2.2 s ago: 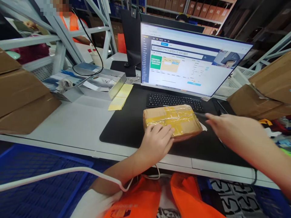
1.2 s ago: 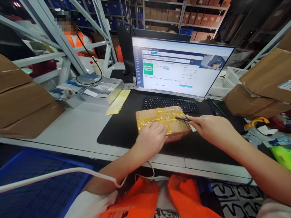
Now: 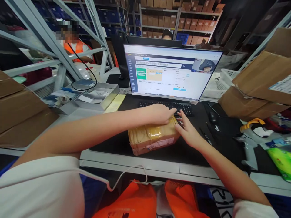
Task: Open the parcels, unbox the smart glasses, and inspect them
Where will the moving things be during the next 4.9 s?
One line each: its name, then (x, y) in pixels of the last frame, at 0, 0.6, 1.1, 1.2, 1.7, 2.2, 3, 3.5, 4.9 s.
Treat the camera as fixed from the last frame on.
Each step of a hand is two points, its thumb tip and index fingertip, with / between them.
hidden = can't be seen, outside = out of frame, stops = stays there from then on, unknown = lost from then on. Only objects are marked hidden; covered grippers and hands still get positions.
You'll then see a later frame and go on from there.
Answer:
taped cardboard parcel: (153, 134) (154, 135) (151, 134) (151, 133) (152, 132) (153, 129) (149, 129) (148, 130) (152, 133)
left hand: (169, 119)/(173, 111) (168, 115)/(174, 111) (172, 123)/(177, 104) (170, 123)/(177, 105) (165, 119)/(174, 116) (162, 107)/(168, 111) (144, 123)/(146, 121) (146, 124)/(145, 123) (117, 138)/(123, 134)
right hand: (175, 126)/(179, 110) (173, 123)/(172, 113) (174, 127)/(171, 116) (174, 127)/(171, 116) (174, 126)/(171, 116) (176, 128)/(173, 117) (163, 138)/(156, 118) (164, 137)/(165, 126) (174, 129)/(174, 132)

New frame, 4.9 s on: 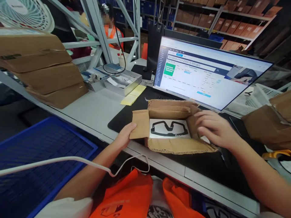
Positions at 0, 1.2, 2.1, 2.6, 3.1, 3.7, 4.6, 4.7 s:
taped cardboard parcel: (170, 128) (199, 135) (189, 131) (200, 131) (187, 130) (212, 136) (217, 144) (215, 140)
silver box sleeve with glasses print: (169, 128) (197, 133) (197, 131) (197, 130) (170, 118) (139, 104) (138, 117) (138, 117)
left hand: (137, 123)/(140, 121) (151, 122)/(157, 124) (168, 139)/(169, 129) (183, 144)/(192, 123) (166, 138)/(171, 117) (135, 117)/(126, 89) (172, 150)/(184, 137) (174, 148)/(184, 134)

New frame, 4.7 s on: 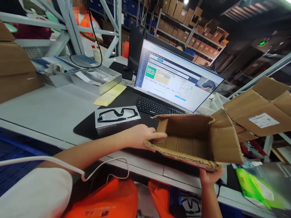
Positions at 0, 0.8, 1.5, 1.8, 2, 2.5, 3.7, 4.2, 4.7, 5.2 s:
taped cardboard parcel: (189, 138) (184, 137) (149, 76) (76, 51) (43, 63) (61, 87) stops
silver box sleeve with glasses print: (117, 119) (117, 119) (117, 119) (117, 119) (117, 119) (117, 119) (158, 127) (152, 125) (149, 113) (146, 114)
left hand: (154, 149)/(163, 135) (155, 143)/(150, 141) (89, 71)/(91, 67) (30, 45)/(11, 46) (34, 66)/(31, 66) (90, 120)/(83, 102) (145, 134)/(146, 114) (143, 129)/(144, 101) (158, 120)/(175, 95) (156, 117)/(170, 95)

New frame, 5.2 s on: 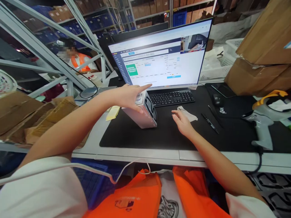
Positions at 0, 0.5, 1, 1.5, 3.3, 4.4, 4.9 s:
silver box sleeve with glasses print: (142, 110) (142, 102) (146, 111) (145, 114) hidden (110, 116) (110, 116)
white inner box tray: hidden hidden hidden (174, 117) (155, 125) (165, 119) (157, 115)
black zippered glasses case: hidden hidden hidden hidden (156, 123) (164, 116) (156, 114)
left hand: (142, 111)/(148, 82) (138, 104)/(136, 69) (127, 116)/(126, 84) (125, 126)/(117, 97) unknown
right hand: (173, 115)/(170, 112) (170, 118)/(167, 117) (171, 118)/(167, 110) (174, 115)/(169, 109) (166, 136)/(166, 112) (172, 124)/(178, 105) (166, 130)/(167, 115)

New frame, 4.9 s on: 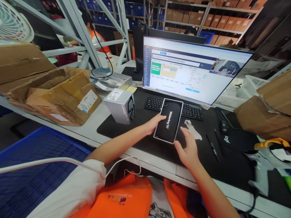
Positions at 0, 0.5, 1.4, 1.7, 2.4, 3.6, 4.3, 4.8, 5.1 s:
white inner box tray: (169, 121) (165, 128) (164, 124) (161, 125) (167, 125) (170, 118) (166, 115) (165, 110) (165, 110)
black zippered glasses case: (169, 121) (165, 128) (165, 120) (162, 116) (218, 120) (171, 141) (169, 144) (167, 136) (164, 135)
left hand: (169, 118)/(170, 115) (170, 124)/(170, 123) (160, 133)/(160, 114) (157, 133)/(157, 111) (152, 132)/(159, 113) (156, 126)/(155, 108) (155, 123)/(153, 107) (153, 150)/(162, 132) (156, 130)/(160, 126)
right hand: (175, 140)/(182, 126) (180, 132)/(179, 126) (169, 123)/(172, 118) (161, 112)/(171, 102) (236, 130)/(230, 123) (187, 130)/(181, 124) (186, 131)/(180, 125) (185, 131)/(184, 125) (178, 140)/(173, 137)

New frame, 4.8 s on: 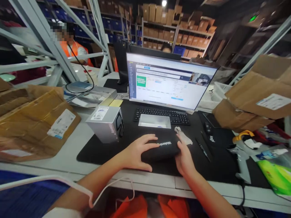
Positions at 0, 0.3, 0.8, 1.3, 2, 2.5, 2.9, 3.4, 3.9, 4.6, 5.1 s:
black zippered glasses case: (161, 148) (158, 146) (160, 147) (157, 154) (165, 144) (163, 146) (160, 151) (160, 148) (163, 149) (166, 149) (165, 151)
grey pouch with blue drawstring: hidden hidden hidden hidden hidden hidden (160, 149) (158, 149) (173, 145) (191, 141) (191, 141)
left hand: (150, 169)/(157, 145) (150, 143)/(153, 138) (164, 148)/(165, 136) (163, 149)/(163, 142) (150, 134)/(158, 130) (148, 130)/(152, 125) (157, 146)/(162, 142) (158, 157)/(162, 135) (160, 155)/(162, 137) (160, 154)/(164, 143) (159, 153)/(164, 145)
right hand: (178, 140)/(175, 134) (172, 149)/(167, 146) (173, 146)/(176, 152) (154, 141)/(158, 147) (175, 145)/(182, 152) (171, 154)/(174, 160) (164, 151)/(164, 156) (161, 144)/(161, 144) unknown

